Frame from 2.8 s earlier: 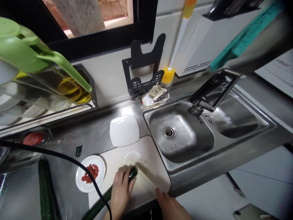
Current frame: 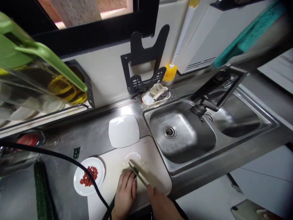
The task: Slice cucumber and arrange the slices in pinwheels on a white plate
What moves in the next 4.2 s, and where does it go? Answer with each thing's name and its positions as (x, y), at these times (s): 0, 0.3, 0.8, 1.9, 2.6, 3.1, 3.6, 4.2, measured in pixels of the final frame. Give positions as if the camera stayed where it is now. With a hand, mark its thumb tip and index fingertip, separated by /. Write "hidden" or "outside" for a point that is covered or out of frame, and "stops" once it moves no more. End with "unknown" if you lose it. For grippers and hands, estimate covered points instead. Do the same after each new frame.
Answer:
kitchen knife: (141, 176) (138, 174) (133, 168) (146, 185) (141, 179) (137, 174) (133, 169) (142, 177)
right hand: (157, 196)/(148, 191) (154, 192)/(145, 190) (147, 183)/(141, 181) (167, 209)/(156, 202) (160, 199)/(150, 195) (154, 192)/(146, 190) (146, 183)/(140, 181) (163, 198)/(151, 191)

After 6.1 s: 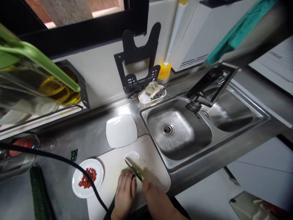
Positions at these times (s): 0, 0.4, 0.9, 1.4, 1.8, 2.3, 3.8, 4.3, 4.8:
long green cucumber: (112, 205) (112, 204) (111, 208) (116, 204) (116, 204) (110, 218) (112, 207) (112, 205) (113, 204)
kitchen knife: (135, 172) (133, 169) (135, 166) (136, 163) (150, 166) hidden (144, 184) (140, 179) (136, 173)
pale cucumber slice: hidden hidden hidden (139, 159) (137, 152) stops
dark-rimmed cucumber slice: hidden hidden hidden (143, 165) (144, 154) stops
left hand: (133, 180)/(134, 172) (133, 180)/(135, 173) (133, 180)/(135, 171) (144, 179)/(147, 173) (146, 164)/(148, 158) (133, 183)/(133, 175) (132, 180)/(134, 173) stops
right hand: (151, 188)/(143, 186) (148, 184)/(142, 184) unknown

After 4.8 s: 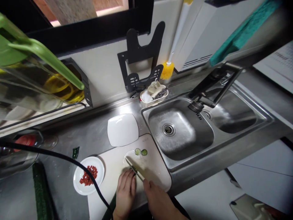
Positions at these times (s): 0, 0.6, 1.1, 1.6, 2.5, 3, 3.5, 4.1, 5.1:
kitchen knife: (136, 172) (132, 166) (144, 182) (144, 184) (138, 175) (133, 168) (132, 164) (142, 183) (138, 177)
right hand: (153, 190)/(144, 185) (147, 181)/(140, 178) (166, 205)/(152, 194) (165, 207)/(152, 198) (155, 193)/(146, 189) (148, 185)/(140, 182) (144, 179)/(138, 177) (163, 206)/(150, 194) (154, 194)/(146, 189)

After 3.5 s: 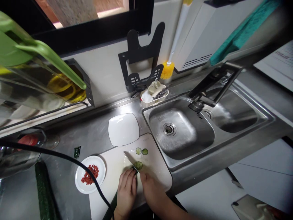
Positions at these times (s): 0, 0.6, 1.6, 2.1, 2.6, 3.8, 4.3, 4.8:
kitchen knife: (133, 163) (143, 181) (139, 175) (135, 169) (132, 164) (143, 181) (140, 176) (137, 171)
right hand: (145, 178)/(139, 175) (164, 204)/(151, 193) (155, 192)/(147, 188) (150, 186)/(142, 182) (145, 179)/(139, 178) (163, 203)/(152, 196) (158, 196)/(148, 190) (152, 188)/(145, 185)

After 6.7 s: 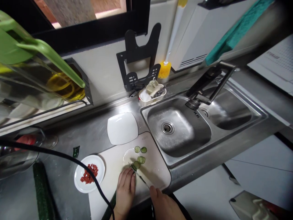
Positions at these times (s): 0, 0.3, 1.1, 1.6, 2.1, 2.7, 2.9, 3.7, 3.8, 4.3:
long green cucumber: (114, 199) (114, 198) (114, 197) (114, 197) (114, 197) (114, 199) (121, 189) (93, 198) (93, 198) (88, 203)
kitchen knife: (141, 178) (141, 178) (137, 173) (136, 169) (133, 165) (133, 163) (133, 165) (132, 173) (133, 175) (139, 174)
left hand: (132, 176)/(135, 170) (132, 176)/(134, 170) (133, 176)/(135, 170) (133, 176)/(135, 170) (132, 176)/(135, 169) (132, 180)/(132, 170) (122, 192)/(120, 180) (94, 203)/(95, 190) (94, 204)/(95, 191) (95, 205)/(93, 193)
right hand: (160, 197)/(150, 192) (160, 199)/(150, 192) (155, 190)/(146, 185) (150, 185)/(143, 183) (148, 182)/(141, 180) (148, 181)/(142, 177) unknown

